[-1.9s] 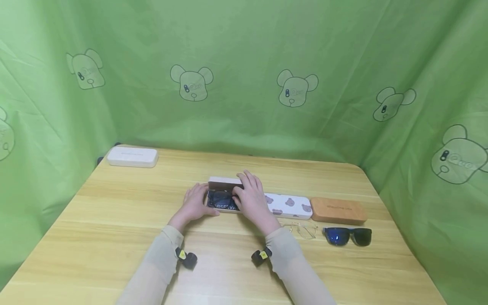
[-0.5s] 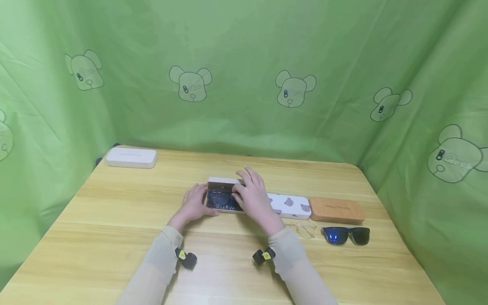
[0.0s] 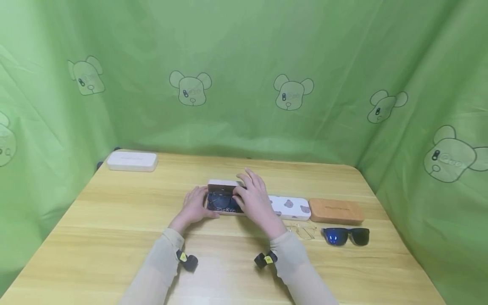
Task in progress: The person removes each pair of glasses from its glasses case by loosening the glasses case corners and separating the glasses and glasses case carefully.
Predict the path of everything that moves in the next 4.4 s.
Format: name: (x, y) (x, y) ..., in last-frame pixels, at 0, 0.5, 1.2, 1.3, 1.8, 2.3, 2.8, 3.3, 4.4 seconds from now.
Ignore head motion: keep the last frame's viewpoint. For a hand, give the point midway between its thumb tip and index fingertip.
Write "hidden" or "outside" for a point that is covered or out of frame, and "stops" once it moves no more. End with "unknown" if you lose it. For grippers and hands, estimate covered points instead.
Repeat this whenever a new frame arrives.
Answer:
black-framed clear eyeglasses: (228, 202) (228, 203) (235, 213) (235, 214) (237, 218) (238, 221) stops
right hand: (246, 196) (246, 198) (249, 207) (250, 208) (250, 211) (251, 215) stops

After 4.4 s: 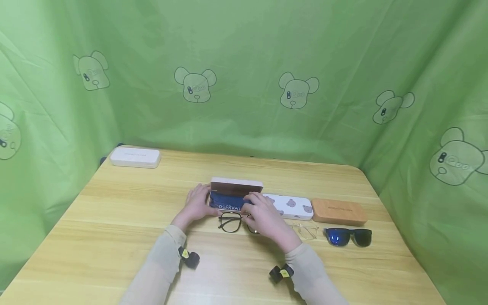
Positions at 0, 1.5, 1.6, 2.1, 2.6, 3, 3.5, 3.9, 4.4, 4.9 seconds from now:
right hand: (254, 215) (254, 188) (254, 186) (253, 177) (252, 177) (253, 177) (254, 182) (253, 184) (253, 189) (252, 198)

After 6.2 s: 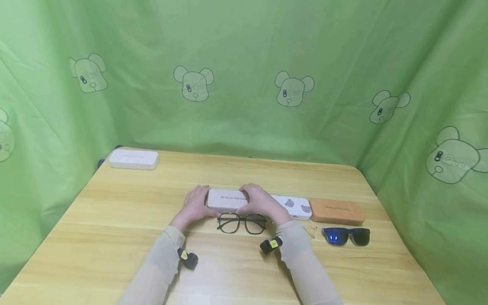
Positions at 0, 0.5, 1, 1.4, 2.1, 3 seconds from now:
left hand: (228, 200) (228, 202) (220, 198) (209, 190) (177, 173) (154, 161)
right hand: (250, 200) (251, 200) (253, 197) (252, 189) (231, 183) (191, 177)

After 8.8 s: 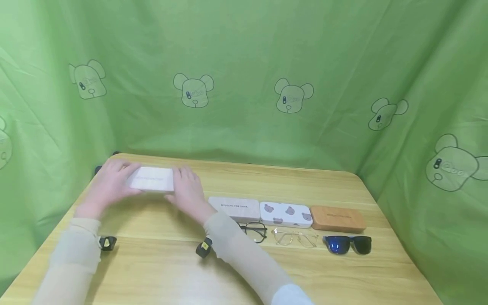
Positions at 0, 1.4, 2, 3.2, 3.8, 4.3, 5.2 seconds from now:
white glasses case with lettering: (152, 180) (173, 197) (179, 200) (184, 205) (183, 205) (179, 205) (178, 204)
left hand: (155, 178) (176, 194) (181, 198) (186, 203) (186, 201) (176, 197) (178, 202)
right hand: (183, 181) (201, 198) (206, 202) (211, 206) (209, 205) (197, 203) (199, 205)

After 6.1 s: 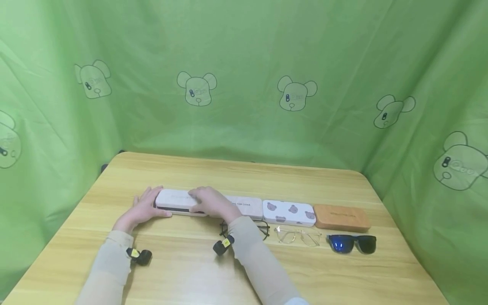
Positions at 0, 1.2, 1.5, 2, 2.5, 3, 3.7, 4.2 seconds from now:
right hand: (202, 200) (202, 190) (203, 189) (205, 183) (207, 181) (206, 180) (195, 190) (194, 197)

